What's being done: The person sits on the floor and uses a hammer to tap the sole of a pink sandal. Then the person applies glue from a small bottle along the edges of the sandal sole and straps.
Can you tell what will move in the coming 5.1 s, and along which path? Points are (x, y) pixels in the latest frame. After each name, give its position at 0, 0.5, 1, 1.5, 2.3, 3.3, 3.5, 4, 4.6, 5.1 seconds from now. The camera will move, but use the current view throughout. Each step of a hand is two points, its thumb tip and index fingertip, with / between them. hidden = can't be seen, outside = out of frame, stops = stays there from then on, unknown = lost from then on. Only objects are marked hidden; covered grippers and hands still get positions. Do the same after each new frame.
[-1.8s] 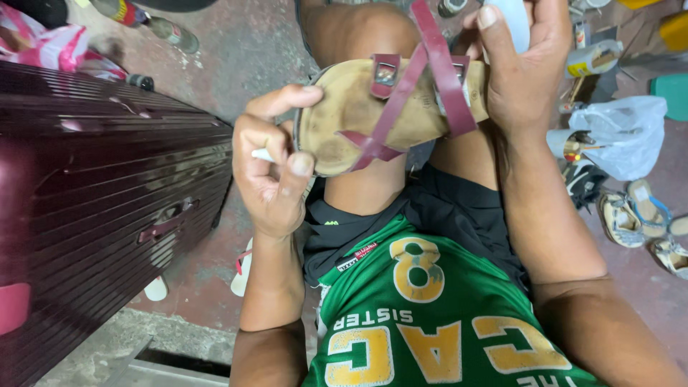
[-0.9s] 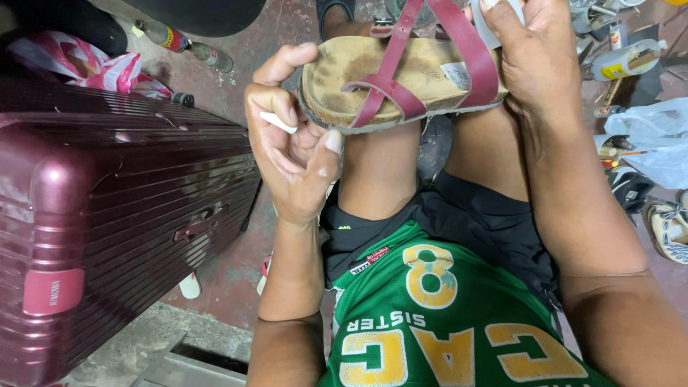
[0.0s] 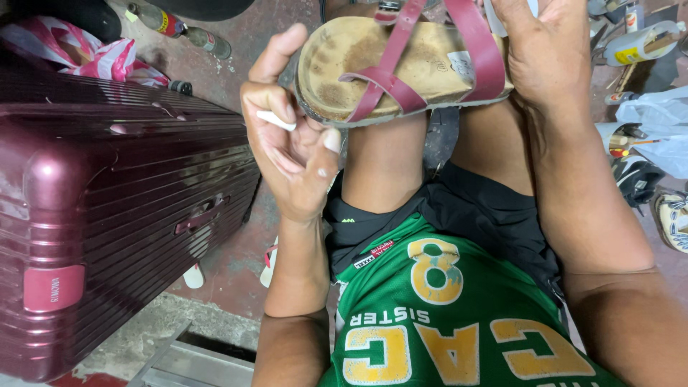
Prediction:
pink-strapped cork sandal: (406, 70) (401, 92) (402, 82) (402, 80) (409, 76) (412, 74) (411, 73) (412, 73) (411, 71) (403, 72)
small translucent glue bottle: (505, 13) (513, 26) (491, 80) (489, 54) (442, 134) (432, 125) (430, 126) (430, 124) (429, 123) (442, 86)
small white bottle cap: (276, 120) (280, 131) (297, 110) (307, 99) (316, 101) (319, 99) (318, 99) (319, 99) (318, 98) (302, 100)
left hand: (330, 129)/(287, 111) (336, 138)/(289, 126) (344, 119)/(308, 112) (343, 116)/(311, 103) (362, 111)/(325, 108) (365, 109)/(327, 107) (365, 108)/(327, 106) (366, 107)/(329, 108) (364, 105)/(328, 104) (354, 105)/(310, 106)
right hand: outside (498, 3)/(488, 4) (478, 100)/(505, 52) (478, 69)/(493, 34) (425, 143)/(445, 108) (415, 133)/(428, 99) (416, 132)/(425, 99) (419, 133)/(426, 93) (420, 132)/(428, 90) (435, 97)/(446, 52)

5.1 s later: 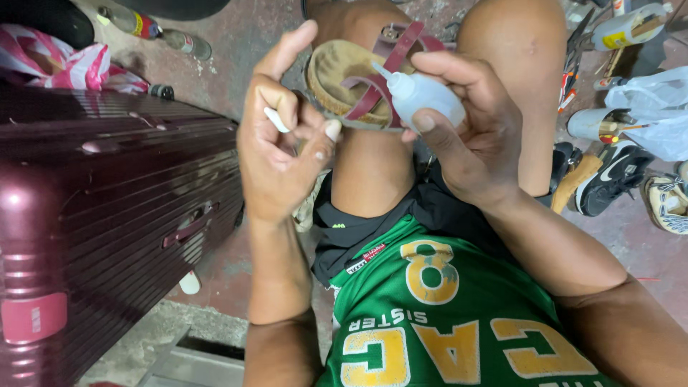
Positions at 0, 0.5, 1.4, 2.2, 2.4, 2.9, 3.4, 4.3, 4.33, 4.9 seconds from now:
pink-strapped cork sandal: (382, 86) (383, 84) (379, 89) (401, 85) (404, 84) (413, 78) (408, 83) (393, 75) (392, 74) (383, 73)
small translucent glue bottle: (424, 99) (432, 89) (432, 90) (526, 58) (570, 56) (556, 50) (553, 44) (526, 57) (525, 57) (513, 64)
small white bottle cap: (276, 119) (281, 123) (275, 133) (254, 128) (241, 128) (266, 139) (373, 159) (387, 122) (386, 122) (379, 120)
left hand: (332, 121)/(286, 125) (346, 114)/(284, 125) (346, 124)/(272, 135) (330, 117)/(264, 138) (314, 115)/(252, 141) (332, 123)/(277, 143) (393, 142)/(383, 163) (409, 110)/(419, 124) (409, 109)/(421, 126) (395, 113)/(408, 132)
right hand: (417, 112)/(426, 63) (425, 103)/(436, 57) (428, 104)/(437, 57) (521, 80)/(528, 42) (563, 63)/(570, 38) (552, 49)/(571, 26) (539, 48)/(566, 22) (512, 69)/(543, 24) (510, 70)/(542, 26) (496, 76)/(532, 34)

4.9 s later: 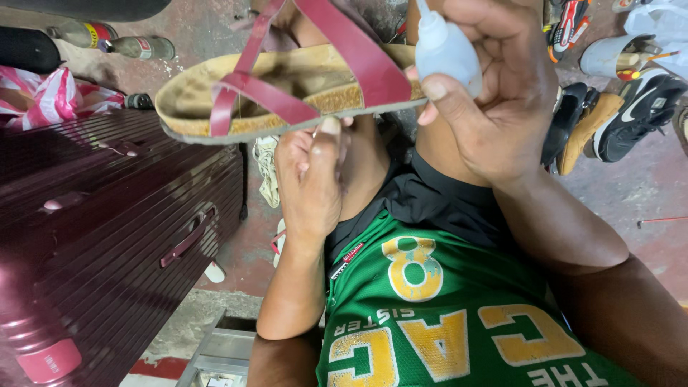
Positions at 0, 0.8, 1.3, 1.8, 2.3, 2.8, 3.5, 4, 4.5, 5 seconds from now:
pink-strapped cork sandal: (301, 88) (301, 69) (303, 96) (308, 110) (308, 106) (307, 103) stops
small translucent glue bottle: (446, 56) (444, 61) (441, 70) (415, 144) (400, 136) (399, 135) (396, 138) (392, 138) stops
small white bottle cap: (315, 134) (258, 128) (284, 143) (295, 155) (297, 152) stops
left hand: (330, 125)/(352, 141) (323, 107)/(203, 72) (330, 132)/(309, 134) (336, 139)/(314, 147) (339, 136)/(321, 140) (340, 134)/(322, 133) (342, 133)/(322, 133) (341, 134)/(320, 124) (342, 134)/(332, 132) (341, 135)/(331, 127)
right hand: (430, 72)/(462, 16) (423, 80)/(458, 26) (422, 90)/(455, 38) (401, 154)/(418, 116) (393, 147)/(394, 113) (388, 147)/(391, 112) (390, 148)/(391, 115) (390, 148)/(390, 119) (391, 148)/(388, 120) (392, 142)/(386, 118)

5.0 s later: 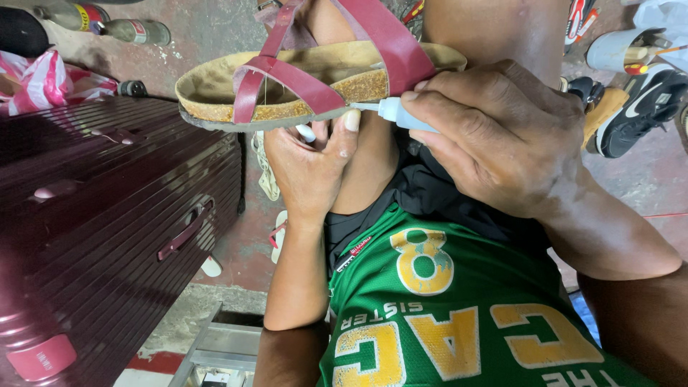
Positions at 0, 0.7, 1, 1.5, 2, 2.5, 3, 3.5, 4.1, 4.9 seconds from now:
pink-strapped cork sandal: (319, 78) (316, 84) (312, 90) (321, 80) (327, 76) (333, 70) (339, 58) (343, 66) (340, 67) (466, 22)
small translucent glue bottle: (412, 115) (462, 64) (435, 58) (439, 53) (441, 55) (449, 54) (454, 47) (467, 44) (610, 10) outside
small white bottle cap: (305, 132) (286, 138) (284, 199) (298, 181) (313, 162) (330, 140) (331, 128) (322, 137) (311, 147) (394, 111)
left hand: (354, 117)/(343, 109) (347, 115)/(302, 118) (344, 136)/(273, 142) (352, 112)/(315, 65) (349, 106)/(327, 70) (370, 102)/(330, 67) (377, 93)/(339, 61) (388, 97)/(337, 68) (351, 103)/(304, 87) (463, 69)/(426, 39)
right hand: (414, 122)/(414, 92) (446, 80)/(475, 34) (428, 80)/(452, 30) (429, 73)/(457, 20) (430, 75)/(460, 15) (434, 74)/(466, 17) (442, 65)/(472, 14) (463, 56)/(479, 16) (596, 34)/outside (662, 36)/outside

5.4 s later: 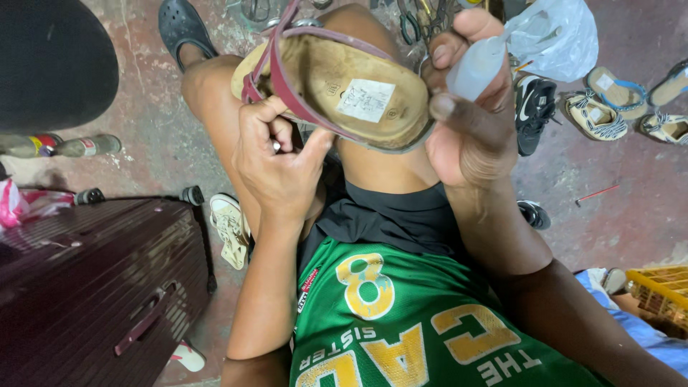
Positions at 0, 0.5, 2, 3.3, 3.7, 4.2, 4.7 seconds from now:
pink-strapped cork sandal: (328, 86) (315, 117) (281, 135) (321, 103) (323, 99) (321, 104) (318, 105)
small translucent glue bottle: (477, 68) (444, 98) (363, 124) (394, 101) (401, 99) (407, 110) (403, 104)
small white bottle cap: (276, 145) hidden (263, 223) hidden hidden hidden hidden
left hand: (328, 120)/(288, 104) (286, 154)/(303, 167) (284, 195)/(289, 191) (349, 148)/(336, 131) (350, 145)/(338, 128) (345, 144)/(331, 131) (344, 144)/(330, 130)
right hand: (437, 108)/(466, 31) (419, 148)/(420, 78) (330, 156)/(341, 138) (352, 121)/(373, 111) (360, 116)/(381, 100) (358, 134)/(382, 113) (355, 128)/(380, 114)

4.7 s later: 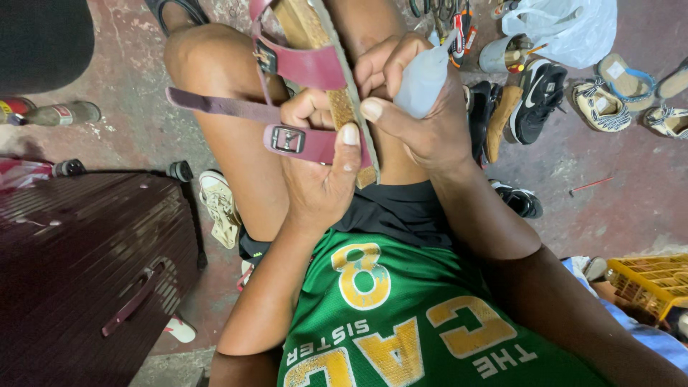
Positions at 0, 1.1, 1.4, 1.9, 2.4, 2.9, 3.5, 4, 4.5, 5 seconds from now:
pink-strapped cork sandal: (323, 77) (308, 73) (328, 82) (286, 107) (291, 96) (303, 84) stops
small translucent glue bottle: (424, 82) (422, 146) (430, 132) (433, 113) (447, 112) (496, 122) (487, 129) (479, 133) stops
small white bottle cap: hidden (290, 131) (308, 121) (312, 146) (316, 170) (320, 196) stops
left hand: (351, 126)/(335, 109) (314, 87)/(320, 89) (338, 84)/(330, 69) (382, 198)/(338, 136) (350, 182)/(344, 154) (370, 161)/(366, 131) stops
right hand: (365, 107)/(395, 92) (369, 194)/(395, 144) (373, 173)/(401, 141) (391, 158)/(402, 133) (431, 139)/(413, 128) (506, 144)/(490, 104) (478, 145)/(504, 103) (467, 147)/(498, 102) (461, 148)/(494, 109) (471, 148)/(507, 106)

